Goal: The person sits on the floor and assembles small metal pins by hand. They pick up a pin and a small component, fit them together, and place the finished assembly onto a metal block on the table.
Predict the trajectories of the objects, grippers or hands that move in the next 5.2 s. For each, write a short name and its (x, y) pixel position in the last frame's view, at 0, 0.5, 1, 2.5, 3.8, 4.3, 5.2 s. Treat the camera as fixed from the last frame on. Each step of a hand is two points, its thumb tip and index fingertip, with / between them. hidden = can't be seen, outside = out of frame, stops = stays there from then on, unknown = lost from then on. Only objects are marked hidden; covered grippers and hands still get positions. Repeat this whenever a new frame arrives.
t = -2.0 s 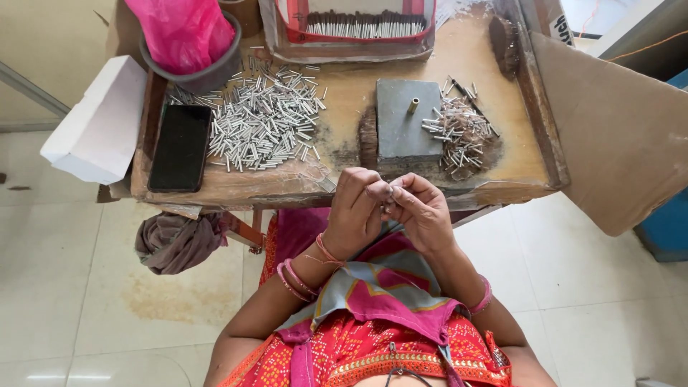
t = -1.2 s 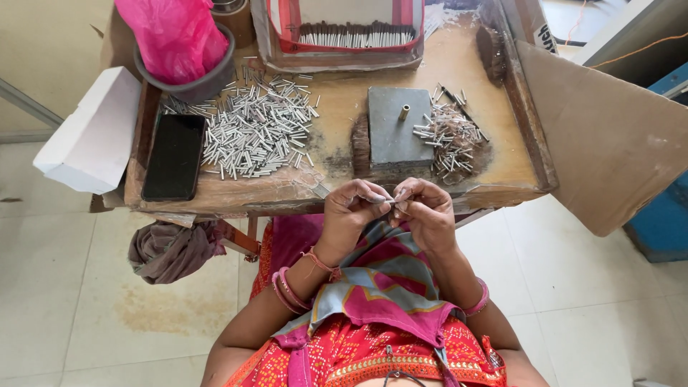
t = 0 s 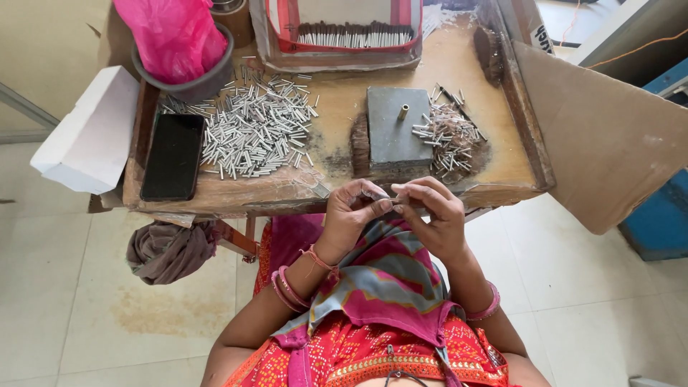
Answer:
small white pin: (391, 199) (385, 198) (329, 163) (393, 177) (384, 144) (384, 144) (400, 163)
left hand: (387, 203)/(384, 201) (386, 201)/(377, 201) (321, 173)/(321, 156) (391, 177)/(393, 182) (387, 154)/(381, 143) (385, 153)/(379, 143) (396, 165)/(393, 163)
right hand: (402, 202)/(400, 190) (392, 204)/(393, 191) (368, 174)/(363, 168) (400, 189)/(402, 176) (394, 140)/(390, 134) (395, 157)/(388, 133) (413, 158)/(409, 158)

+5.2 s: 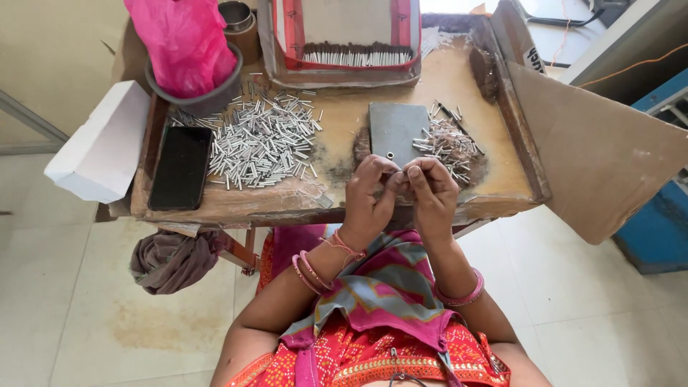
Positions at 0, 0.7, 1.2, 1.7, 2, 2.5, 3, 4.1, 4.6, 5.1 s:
small white pin: (403, 173) (388, 202) hidden hidden hidden hidden hidden hidden hidden hidden
small white pin: hidden hidden hidden (400, 194) (403, 205) (405, 208) (404, 208) (405, 212) stops
left hand: (399, 174)/(396, 172) (386, 208)/(386, 208) (304, 173)/(316, 164) (395, 199)/(400, 193) (398, 209)/(403, 199) (397, 211)/(403, 206) (399, 212)/(390, 207) (401, 211)/(395, 211) (401, 211)/(394, 208) (405, 210)/(396, 215)
right hand: (415, 169)/(411, 169) (395, 214)/(397, 199) (394, 213)/(396, 208) (410, 201)/(407, 198) (414, 203)/(407, 202) (412, 214)/(410, 205) (419, 209)/(419, 204) (414, 214)/(414, 197) (416, 213)/(419, 205) (419, 212)/(421, 208)

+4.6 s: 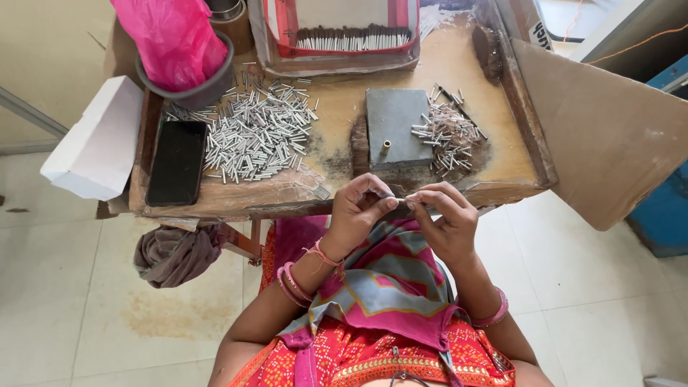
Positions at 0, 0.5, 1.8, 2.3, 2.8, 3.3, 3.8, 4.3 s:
left hand: (396, 201)/(389, 198) (400, 200)/(391, 205) (402, 206)/(394, 208) (399, 206)/(388, 210) (394, 196)/(385, 202) (365, 130)/(359, 108) (343, 101)/(357, 101) (346, 131)/(343, 131)
right hand: (411, 203)/(413, 194) (414, 202)/(416, 197) (413, 209)/(415, 202) (408, 208)/(412, 203) (405, 199)/(405, 194) (400, 140)/(403, 126) (389, 134)/(386, 125) (359, 156)/(357, 145)

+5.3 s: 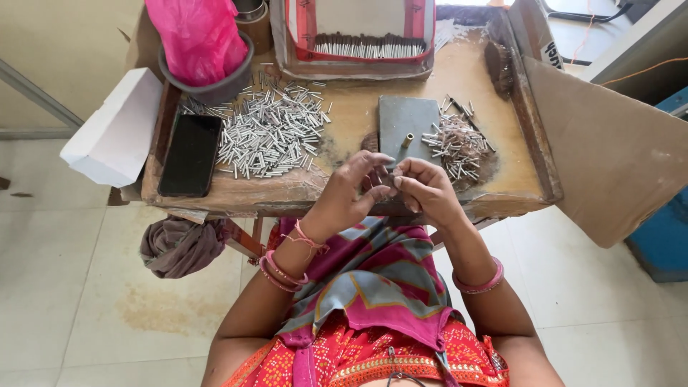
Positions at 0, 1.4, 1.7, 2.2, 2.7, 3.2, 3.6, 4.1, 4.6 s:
left hand: (381, 187)/(385, 160) (331, 159)/(340, 153) (395, 193)/(402, 185) (395, 206)/(400, 193) (399, 204)/(393, 199) stops
right hand: (401, 176)/(400, 174) (396, 199)/(398, 193) (411, 192)/(410, 191) (416, 200)/(410, 195) (421, 205)/(420, 201) (421, 206)/(420, 201) (416, 205)/(417, 201) (410, 208)/(414, 187) (416, 204)/(414, 195)

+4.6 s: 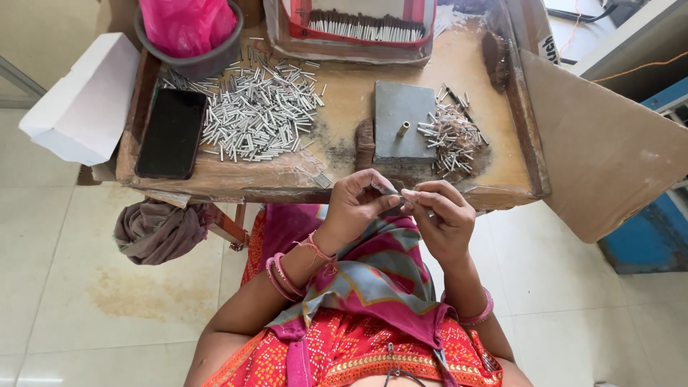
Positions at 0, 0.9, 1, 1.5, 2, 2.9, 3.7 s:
small white pin: (399, 195) (358, 173) (367, 180) (384, 189) (393, 188) hidden hidden
left hand: (396, 199)/(389, 193) (351, 175)/(344, 173) (360, 179)/(353, 179) (383, 189)/(373, 193) (389, 186)/(381, 195) (369, 131)/(362, 106) (346, 90)/(362, 93)
right hand: (409, 200)/(408, 191) (372, 178)/(371, 162) (377, 180)/(378, 173) (392, 189)/(396, 186) (398, 189)/(404, 185) (375, 181)/(380, 171) (362, 148)/(360, 140)

